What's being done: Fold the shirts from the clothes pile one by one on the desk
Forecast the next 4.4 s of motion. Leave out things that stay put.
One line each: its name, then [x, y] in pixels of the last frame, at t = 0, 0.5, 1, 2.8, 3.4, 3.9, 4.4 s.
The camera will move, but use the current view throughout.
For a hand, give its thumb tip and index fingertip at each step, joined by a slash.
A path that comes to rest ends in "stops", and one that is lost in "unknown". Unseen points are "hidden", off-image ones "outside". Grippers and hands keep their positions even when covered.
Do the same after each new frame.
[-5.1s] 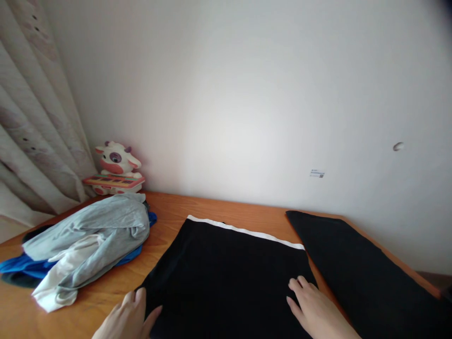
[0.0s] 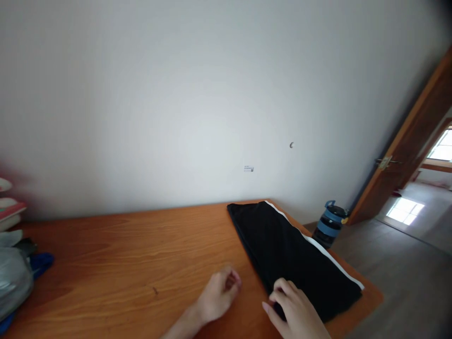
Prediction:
light gray T-shirt: [13, 275] [13, 275] [13, 275] outside [99, 279] [135, 271] [130, 260]
left hand: [242, 286]/[240, 287] [145, 289]/[156, 276] [138, 279]/[147, 270] outside [126, 253]/[118, 262] [116, 257]/[105, 250] [166, 279]/[172, 276]
right hand: [267, 303]/[270, 308] [174, 275]/[174, 262] [173, 274]/[174, 264] [172, 277]/[172, 273] [193, 246]/[198, 240] [180, 261]/[187, 254] [190, 247]/[183, 246]

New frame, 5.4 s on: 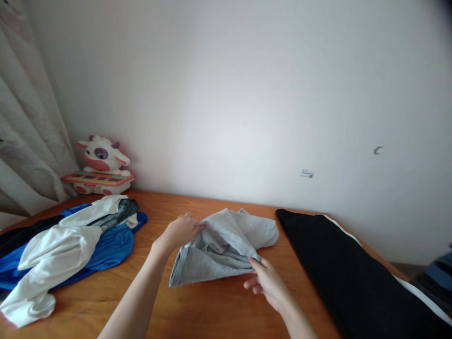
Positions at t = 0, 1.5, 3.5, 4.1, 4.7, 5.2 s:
light gray T-shirt: [222, 245] [218, 240] [226, 227] [240, 226] [234, 234] [213, 249]
left hand: [203, 225]/[197, 233] [203, 230]/[204, 231] [213, 213]/[225, 209] [209, 226]/[198, 212] [193, 217]/[202, 207] [202, 213]/[212, 202]
right hand: [243, 256]/[245, 261] [239, 221]/[232, 216] unknown

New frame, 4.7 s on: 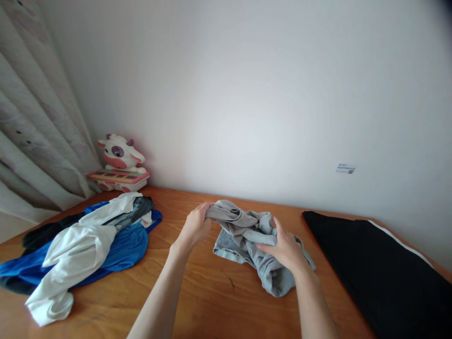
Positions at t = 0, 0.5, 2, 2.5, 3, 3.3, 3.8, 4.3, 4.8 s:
light gray T-shirt: [254, 240] [229, 260] [234, 239] [235, 232] [242, 227] [250, 217] [237, 257] [232, 257] [221, 254]
left hand: [206, 219]/[216, 208] [216, 216]/[227, 203] [206, 224]/[212, 217] [245, 270]/[244, 235] [224, 235]/[234, 224] [211, 214]/[217, 199] [214, 245]/[208, 237] [213, 243]/[212, 232] [229, 259]/[229, 256]
right hand: [259, 242]/[273, 217] [246, 241]/[247, 239] [259, 249]/[254, 238] [267, 242]/[272, 245] [294, 214]/[287, 218] [307, 209]/[296, 208] [278, 245]/[285, 240] [272, 252]/[273, 253] [250, 255]/[250, 255]

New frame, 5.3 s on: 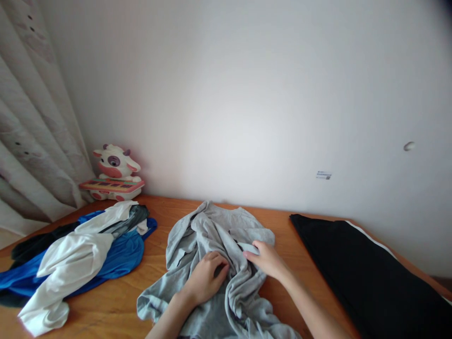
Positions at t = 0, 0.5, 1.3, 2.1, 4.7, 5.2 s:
light gray T-shirt: [222, 264] [238, 269] [243, 278] [243, 278] [243, 272] [242, 292]
left hand: [229, 267]/[230, 272] [230, 276]/[230, 261] [209, 262]/[209, 258] [128, 276]/[123, 275] [100, 311]/[101, 303] outside
right hand: [246, 252]/[253, 253] [292, 242]/[302, 249] [310, 308]/[310, 297] outside/[359, 307] unknown

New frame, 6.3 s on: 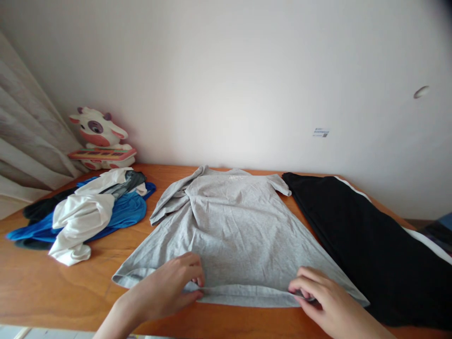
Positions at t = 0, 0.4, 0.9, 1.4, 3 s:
left hand: [198, 293]/[202, 290] [193, 292]/[202, 302] [195, 279]/[208, 280] [188, 270]/[197, 270] [201, 299]/[205, 311]
right hand: [300, 294]/[292, 298] [305, 303]/[292, 303] [295, 281]/[286, 276] [308, 280]/[291, 273] [345, 314]/[316, 306]

